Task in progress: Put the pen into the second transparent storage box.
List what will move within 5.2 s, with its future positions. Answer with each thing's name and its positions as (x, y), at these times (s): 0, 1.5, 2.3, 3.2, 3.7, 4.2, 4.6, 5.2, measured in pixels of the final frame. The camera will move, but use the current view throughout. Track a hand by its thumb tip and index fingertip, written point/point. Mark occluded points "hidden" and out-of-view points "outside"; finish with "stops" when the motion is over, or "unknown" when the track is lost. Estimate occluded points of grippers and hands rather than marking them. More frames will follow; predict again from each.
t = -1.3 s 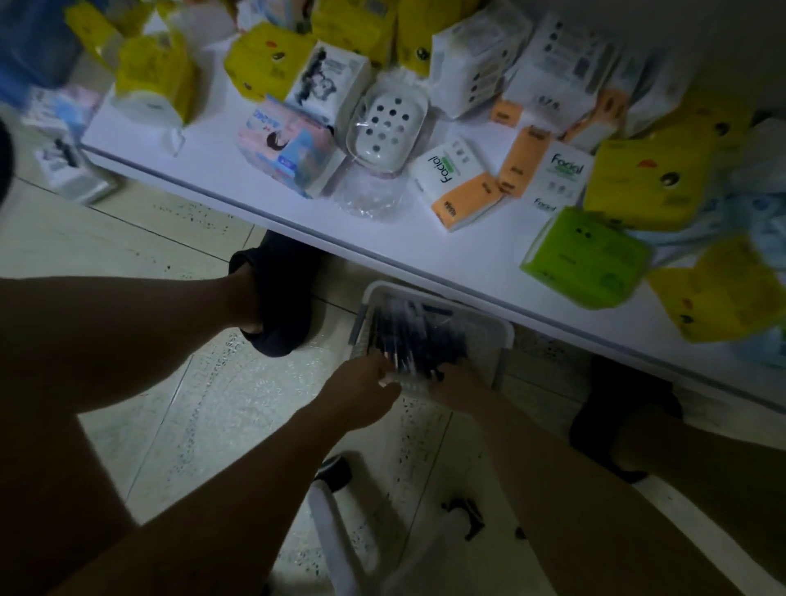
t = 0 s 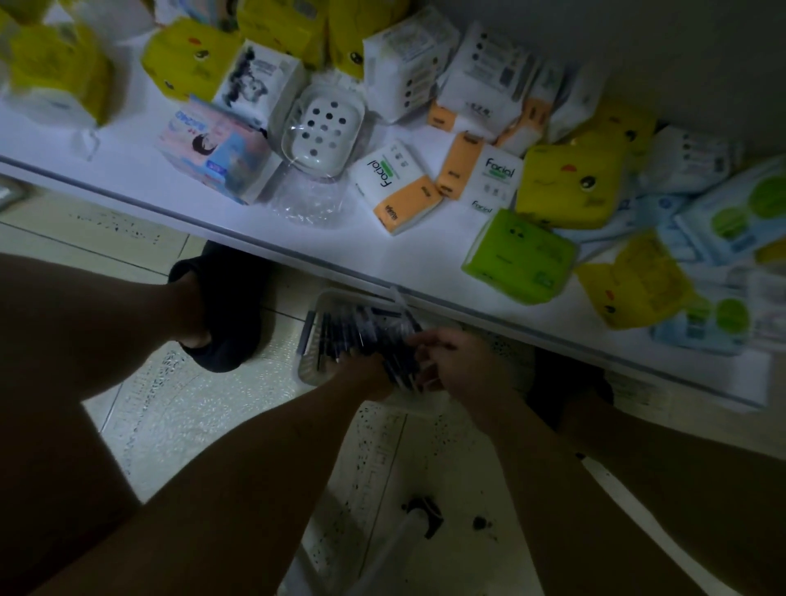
black pen with clear cap: (410, 317) (578, 242) hidden hidden hidden hidden hidden hidden
left hand: (389, 380)/(385, 353) (516, 277)/(531, 298) unknown
right hand: (433, 344)/(409, 342) (566, 295)/(548, 327) unknown

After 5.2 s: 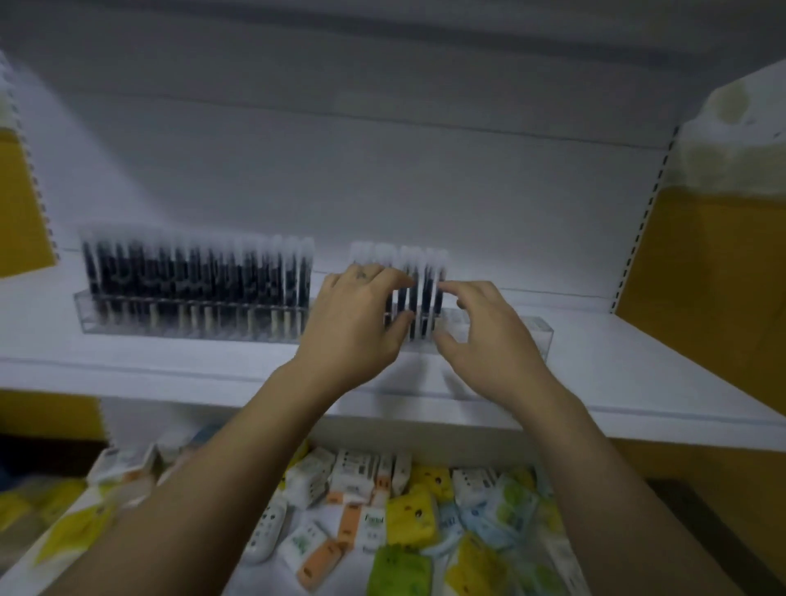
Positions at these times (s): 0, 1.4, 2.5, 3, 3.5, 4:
left hand: (411, 307)/(412, 276) outside outside outside outside outside
right hand: (433, 323)/(437, 275) outside outside outside outside outside

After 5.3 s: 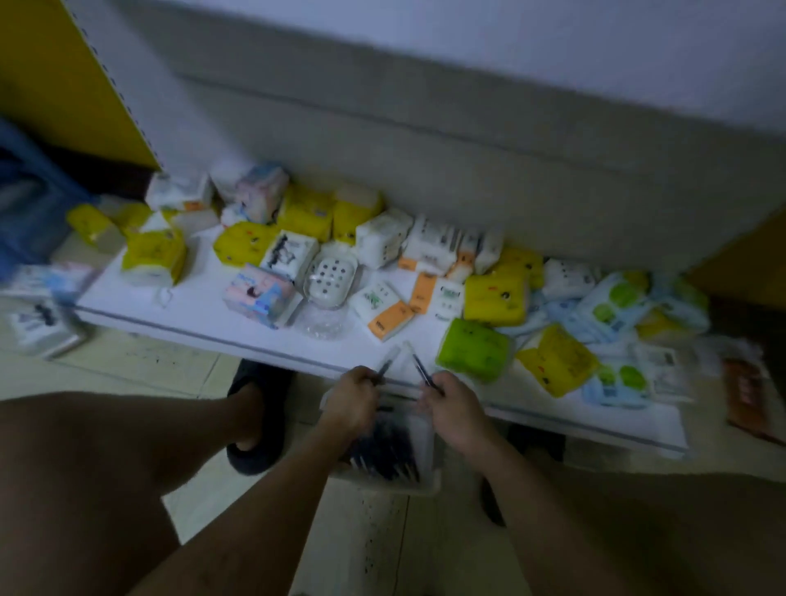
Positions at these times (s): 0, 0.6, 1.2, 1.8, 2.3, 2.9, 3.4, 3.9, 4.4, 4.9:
black pen with clear cap: (424, 372) (572, 287) outside outside outside outside outside stops
black pen with clear cap: (382, 370) (534, 274) (731, 173) outside outside outside outside stops
left hand: (369, 384)/(385, 383) (568, 277)/(580, 292) outside unknown
right hand: (425, 388)/(419, 393) (595, 309)/(596, 270) outside unknown

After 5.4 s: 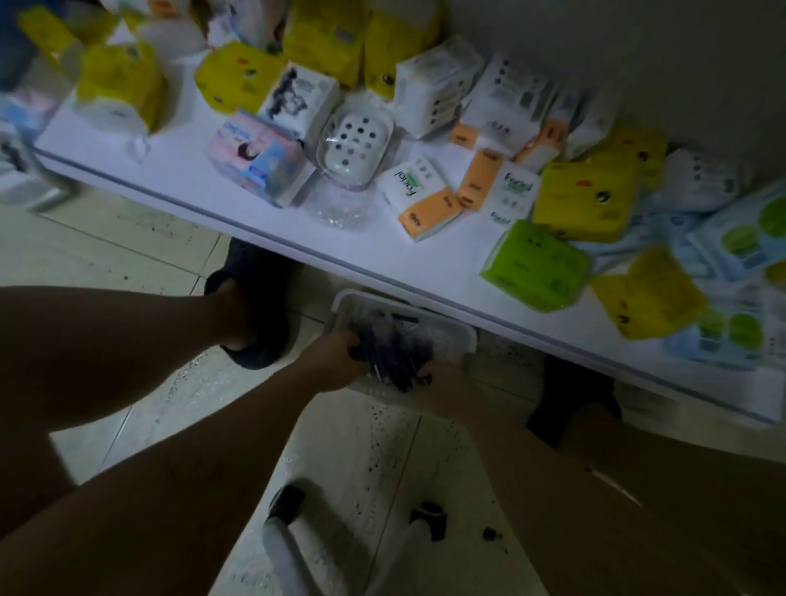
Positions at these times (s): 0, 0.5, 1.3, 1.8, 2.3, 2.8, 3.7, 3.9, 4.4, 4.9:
black pen with clear cap: hidden hidden (425, 357) (427, 345) (458, 349) outside hidden hidden hidden hidden
black pen with clear cap: hidden hidden hidden hidden (403, 333) (623, 252) hidden hidden hidden hidden
left hand: (368, 366)/(362, 349) (357, 369)/(350, 359) (381, 367)/(379, 359) (381, 369)/(379, 370) (407, 361)/(419, 330) (686, 248)/(705, 257) unknown
right hand: (411, 387)/(416, 392) (371, 387)/(372, 385) (430, 351)/(432, 352) (449, 361)/(445, 370) (458, 376)/(447, 371) (778, 313)/(707, 293) unknown

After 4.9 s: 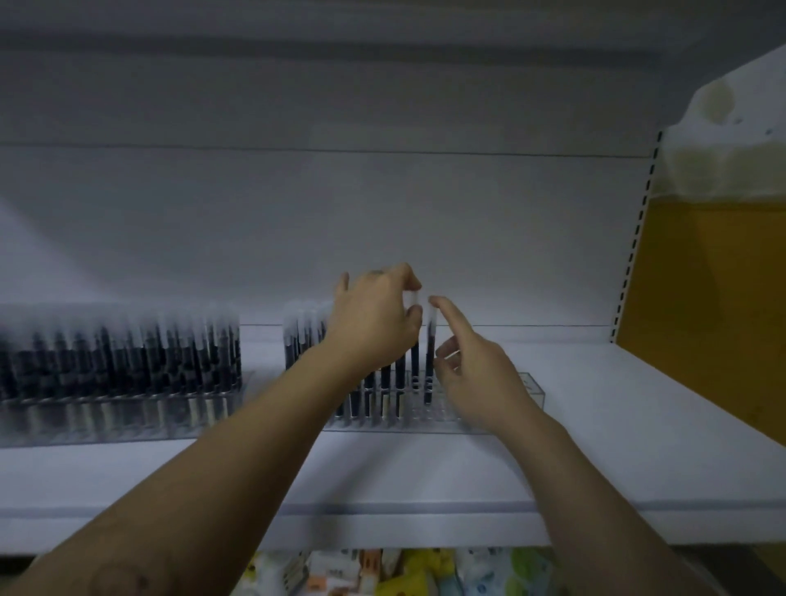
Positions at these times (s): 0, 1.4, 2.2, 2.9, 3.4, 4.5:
left hand: (418, 297)/(418, 277) (305, 567)/(310, 490) outside outside outside outside
right hand: (435, 357)/(430, 294) (333, 561)/(336, 489) outside outside outside outside

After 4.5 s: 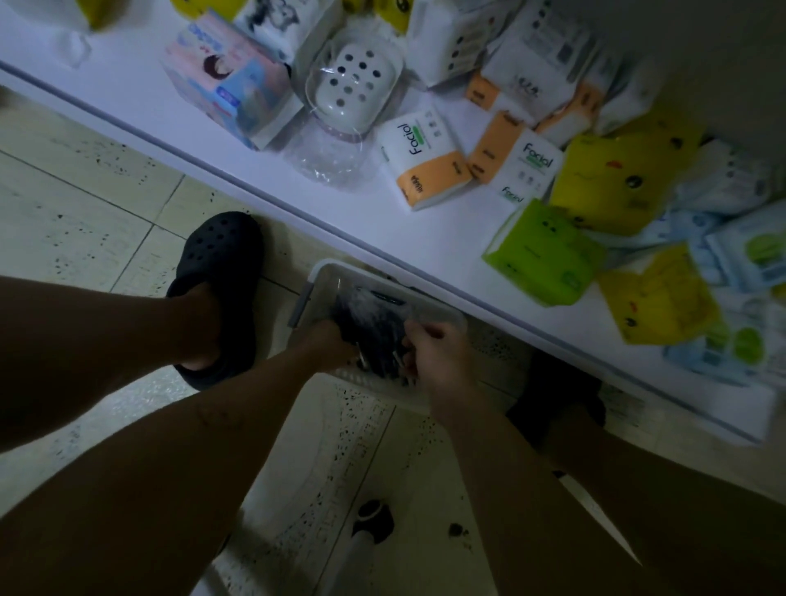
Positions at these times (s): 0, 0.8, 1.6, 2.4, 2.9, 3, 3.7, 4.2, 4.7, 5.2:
black pen with clear cap: (409, 338) (448, 213) hidden hidden hidden hidden hidden hidden hidden hidden
left hand: (362, 349)/(354, 351) (393, 254)/(418, 239) unknown
right hand: (408, 322)/(408, 328) (461, 226)/(435, 226) unknown

